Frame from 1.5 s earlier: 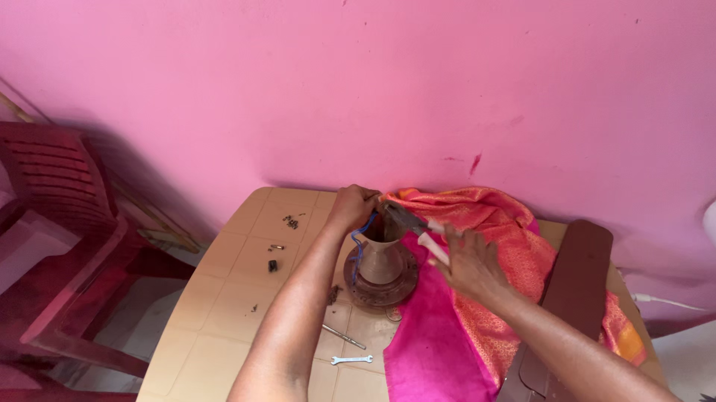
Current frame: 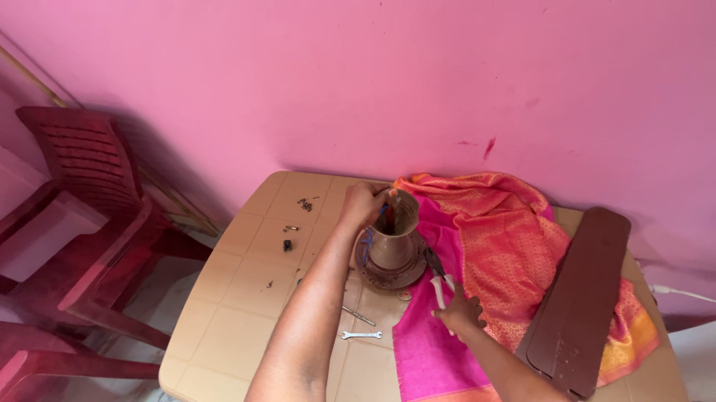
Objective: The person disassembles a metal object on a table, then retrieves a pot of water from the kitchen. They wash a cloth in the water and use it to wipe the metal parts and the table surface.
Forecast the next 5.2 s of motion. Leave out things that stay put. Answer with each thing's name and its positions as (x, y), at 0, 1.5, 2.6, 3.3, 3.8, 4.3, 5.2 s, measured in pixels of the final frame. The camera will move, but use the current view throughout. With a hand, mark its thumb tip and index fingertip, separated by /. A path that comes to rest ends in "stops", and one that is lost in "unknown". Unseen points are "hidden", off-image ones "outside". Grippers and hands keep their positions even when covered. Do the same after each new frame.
left hand: (392, 191)/(390, 186) (392, 193)/(389, 187) (391, 193)/(387, 188) (377, 197)/(380, 195) (377, 195)/(376, 193) (381, 193)/(377, 198) (383, 190)/(380, 200)
right hand: (432, 312)/(459, 280) (403, 200)/(402, 199) (421, 205)/(418, 205) (414, 209)/(408, 207) (385, 209)/(385, 194) (418, 193)/(410, 206) (390, 209)/(392, 195)

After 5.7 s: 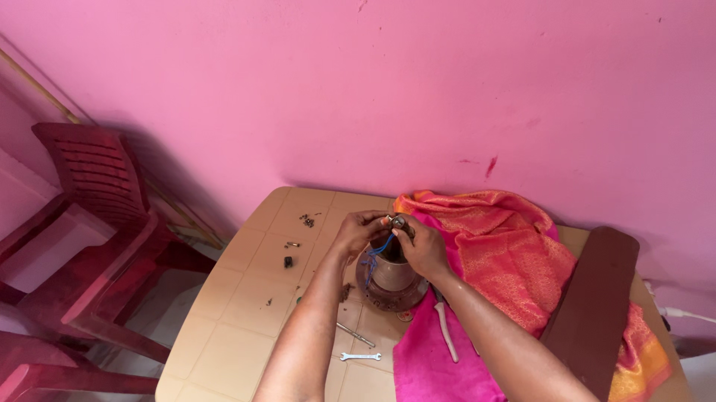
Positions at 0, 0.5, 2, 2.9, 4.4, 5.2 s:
small metal bracket plates: (396, 222) (398, 222) (405, 223) (400, 220) (348, 204) (290, 225)
left hand: (386, 217)/(392, 215) (388, 216)/(386, 215) (397, 214)/(394, 222) (382, 218)/(393, 209) (341, 196)/(348, 199) (280, 220)/(287, 218)
right hand: (395, 230)/(398, 215) (394, 232)/(398, 216) (398, 232)/(407, 217) (399, 230)/(407, 217) (356, 196)/(360, 186) (293, 208)/(294, 213)

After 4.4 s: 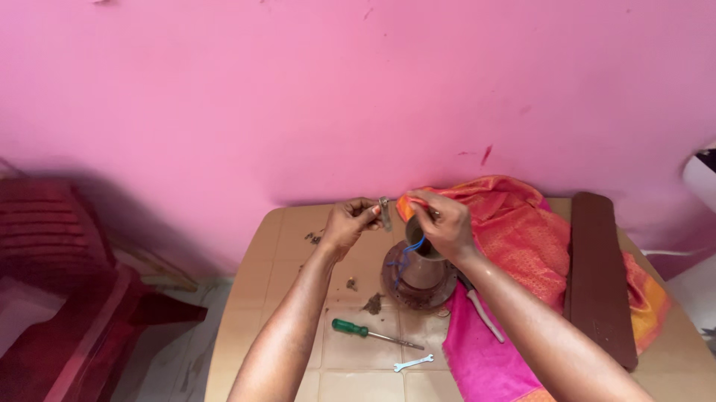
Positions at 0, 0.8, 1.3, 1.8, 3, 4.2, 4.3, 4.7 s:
small metal bracket plates: (385, 213) (342, 252) (312, 253) (336, 248) (373, 269) (306, 289) (301, 296) (278, 298)
left hand: (378, 207)/(382, 208) (330, 243)/(334, 240) (301, 246)/(307, 241) (326, 244)/(329, 239) (357, 265)/(356, 262) (278, 306)/(280, 305) (282, 304)/(284, 303) (279, 300)/(281, 299)
right hand: (412, 203)/(414, 193) (346, 228)/(346, 232) (352, 219)/(352, 216) (347, 222)/(352, 215) (370, 232)/(366, 237) (304, 293)/(309, 299) (297, 303)/(308, 311) (285, 291)/(290, 301)

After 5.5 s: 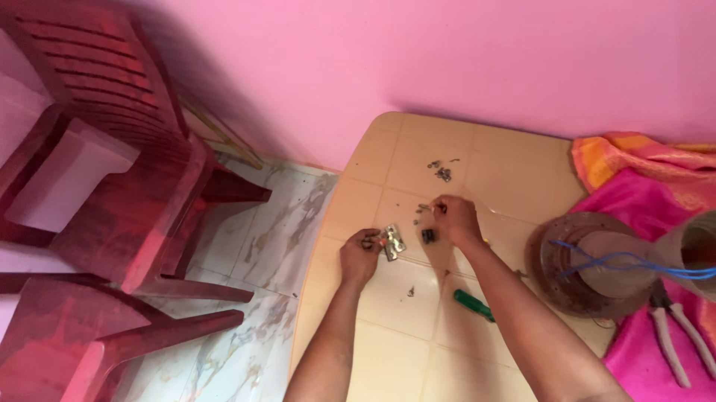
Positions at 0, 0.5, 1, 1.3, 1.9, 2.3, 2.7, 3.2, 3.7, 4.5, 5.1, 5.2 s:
small black rubber bushing: (428, 236) (440, 248) (471, 250) (503, 256) (496, 255) (513, 261) (519, 265) hidden hidden (497, 274) stops
blue electrical wires: (626, 262) (626, 262) (626, 262) (626, 262) (626, 262) (626, 262) (626, 262) (626, 262) (691, 279) outside outside outside
left hand: (383, 241)/(378, 232) (374, 241)/(372, 230) (460, 243)/(463, 239) (483, 239)/(482, 243) (491, 255)/(493, 240) (507, 260)/(499, 248) (512, 262)/(507, 254) (460, 264)/(452, 255) (643, 291)/(635, 212) (657, 211)/(691, 193) (607, 213)/(591, 198) (583, 217)/(555, 221)
right hand: (435, 208)/(433, 206) (431, 255)/(439, 239) (481, 243)/(468, 240) (512, 270)/(511, 249) (560, 260)/(556, 228) (517, 258)/(506, 244) (524, 240)/(518, 252) (539, 251)/(537, 249) outside (669, 288)/outside (659, 300)/outside (655, 290)/outside

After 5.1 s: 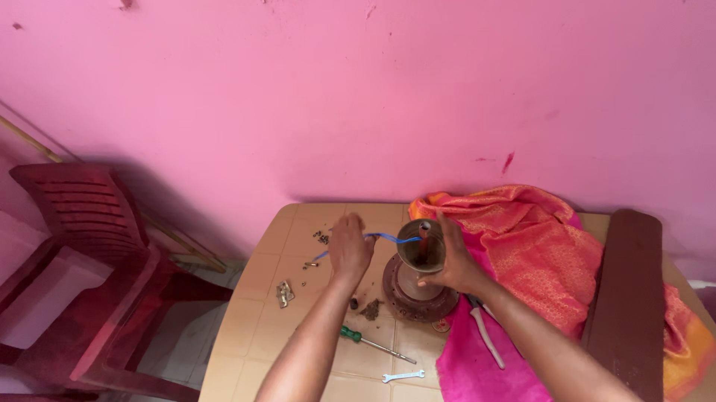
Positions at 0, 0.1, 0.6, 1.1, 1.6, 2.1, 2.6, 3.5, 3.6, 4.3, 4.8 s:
brown cone-shaped fan canopy: (423, 246) (424, 245) (425, 248) (423, 253) (427, 219) (432, 243) (444, 232) (430, 216) (435, 210) (421, 230) (427, 247)
blue electrical wires: (367, 237) (372, 237) (372, 209) stops
left hand: (374, 236)/(362, 228) (379, 244)/(366, 251) (433, 275)/(425, 252) (436, 280)/(426, 260) (440, 278)/(428, 257) (445, 279)/(437, 253) (446, 279)/(441, 258) (440, 281)/(437, 256) (441, 280)/(435, 252) (437, 288)/(434, 255) (450, 270)/(440, 240)
right hand: (417, 285)/(440, 210) (416, 280)/(455, 213) (408, 279)/(458, 228) (409, 275)/(449, 238) (414, 249)/(453, 203) (424, 269)/(447, 223) (423, 260)/(477, 222) (426, 252)/(444, 190) (426, 243)/(452, 185) (422, 265)/(435, 202) (421, 278)/(450, 222)

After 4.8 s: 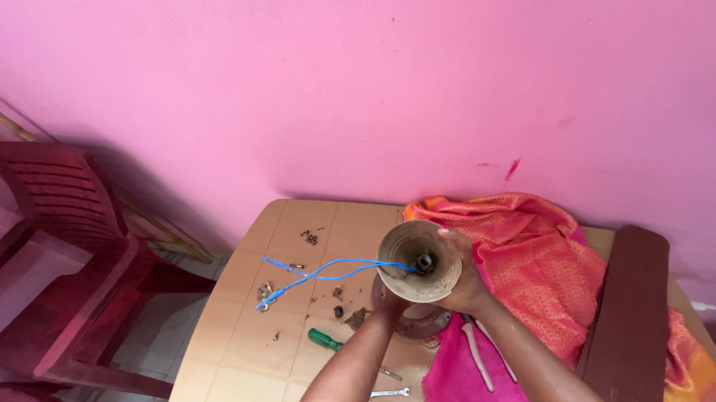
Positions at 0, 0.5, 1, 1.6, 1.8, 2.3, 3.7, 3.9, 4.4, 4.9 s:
brown cone-shaped fan canopy: (420, 261) (435, 258) (436, 247) (445, 249) (444, 253) (431, 259) (431, 259) (425, 265) (426, 260) (425, 253)
left hand: (443, 284)/(434, 250) (457, 276)/(449, 245) (457, 273)/(454, 246) (460, 266)/(456, 246) (459, 275)/(453, 251) (454, 285)/(443, 246) (444, 285)/(432, 246) (443, 288)/(429, 248) (434, 287)/(426, 267) (433, 288)/(413, 268)
right hand: (410, 294)/(446, 236) (424, 293)/(464, 235) (458, 274)/(454, 218) (451, 254)/(454, 259) (450, 259)/(456, 264) (445, 222)/(450, 217) (437, 211)/(427, 207) (415, 274)/(409, 250) (434, 275)/(413, 259) (444, 257)/(418, 243)

